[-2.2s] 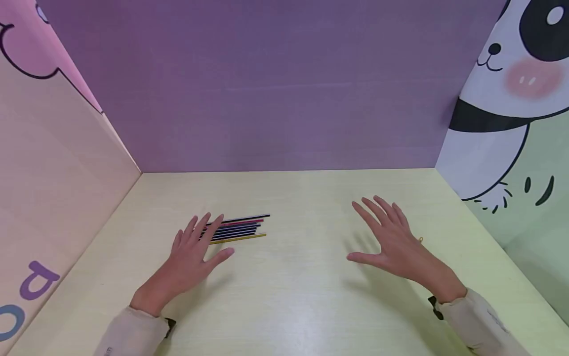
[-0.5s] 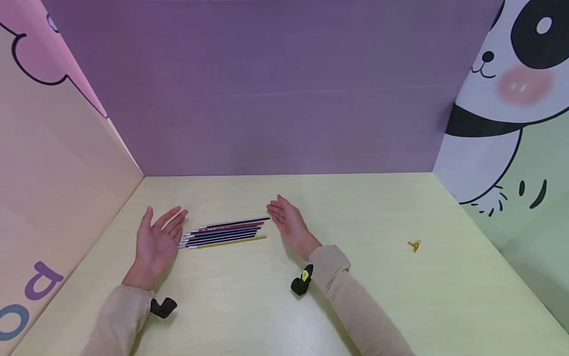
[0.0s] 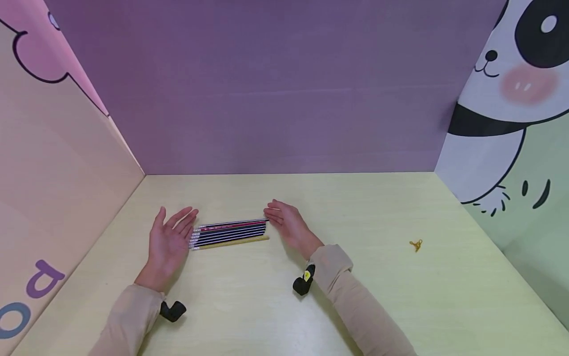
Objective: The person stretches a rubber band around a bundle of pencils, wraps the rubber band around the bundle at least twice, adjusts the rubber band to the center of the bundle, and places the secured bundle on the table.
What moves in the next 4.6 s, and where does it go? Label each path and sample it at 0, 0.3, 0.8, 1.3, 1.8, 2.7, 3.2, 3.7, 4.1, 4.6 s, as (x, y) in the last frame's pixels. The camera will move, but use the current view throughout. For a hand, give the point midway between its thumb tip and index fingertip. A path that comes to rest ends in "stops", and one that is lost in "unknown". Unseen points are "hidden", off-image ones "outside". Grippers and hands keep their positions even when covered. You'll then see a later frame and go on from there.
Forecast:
left hand: (175, 206) (174, 205) (180, 207) (179, 207) (187, 209) (191, 210) (220, 231) (218, 237) stops
right hand: (263, 202) (263, 202) (256, 205) (261, 200) (257, 203) (259, 197) (255, 221) (249, 233) stops

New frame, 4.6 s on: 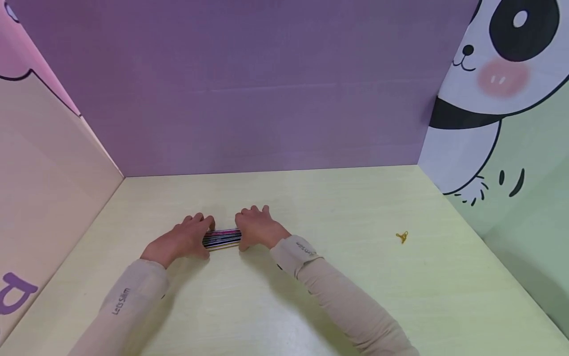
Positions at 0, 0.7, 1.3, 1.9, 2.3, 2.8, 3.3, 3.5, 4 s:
bundle of striped pencils: (220, 238) (222, 238) (230, 237) (251, 247) (265, 250) (283, 254) (282, 255) (283, 266) (286, 263)
left hand: (204, 242) (204, 243) (212, 239) (252, 256) (276, 261) (295, 264) (298, 257) (303, 264) (305, 263)
right hand: (238, 237) (238, 235) (246, 233) (266, 237) (286, 201) (275, 218) (292, 234) (293, 240) (296, 219)

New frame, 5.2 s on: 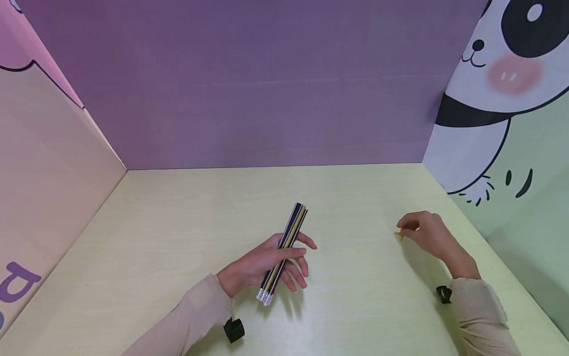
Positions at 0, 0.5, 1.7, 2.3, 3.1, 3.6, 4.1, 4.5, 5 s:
yellow rubber band: (400, 234) (401, 235) (390, 232) (392, 232) (397, 277) (398, 275) (373, 242) (349, 236) (305, 240)
right hand: (388, 230) (388, 236) (378, 231) (378, 233) (366, 242) (384, 265) (362, 235) (333, 226) (299, 231)

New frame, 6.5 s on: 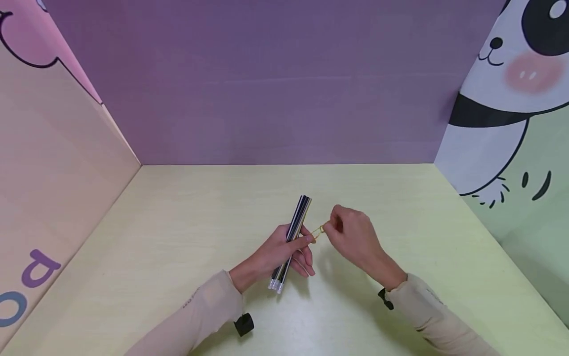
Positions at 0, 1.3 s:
right hand: (323, 228) (338, 214)

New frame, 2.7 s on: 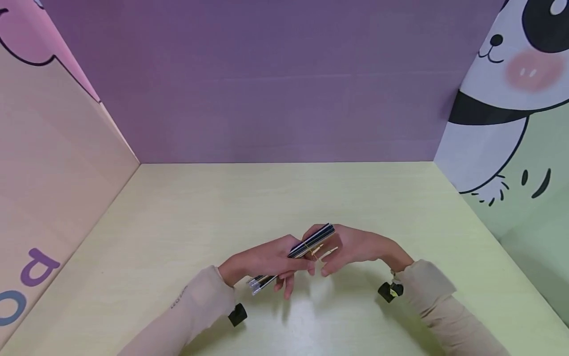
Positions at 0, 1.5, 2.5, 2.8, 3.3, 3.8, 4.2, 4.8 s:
bundle of striped pencils: (293, 257) (281, 230) (285, 247) (286, 249) (293, 254) (287, 252) (280, 250) (276, 237)
yellow rubber band: (314, 253) (299, 231) (304, 244) (305, 244) (315, 245) (304, 236) (297, 239) (294, 231)
left hand: (303, 267) (293, 226) (290, 247) (289, 251) (293, 256) (277, 254) (275, 252) (277, 238)
right hand: (304, 257) (295, 249) (299, 249) (303, 242) (310, 246) (301, 246) (295, 250) (284, 255)

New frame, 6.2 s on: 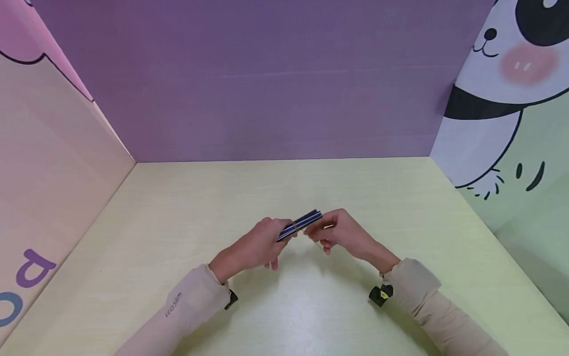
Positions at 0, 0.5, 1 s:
bundle of striped pencils: (280, 236) (280, 251) (275, 259)
left hand: (285, 239) (274, 252) (274, 257)
right hand: (300, 234) (299, 252) (298, 258)

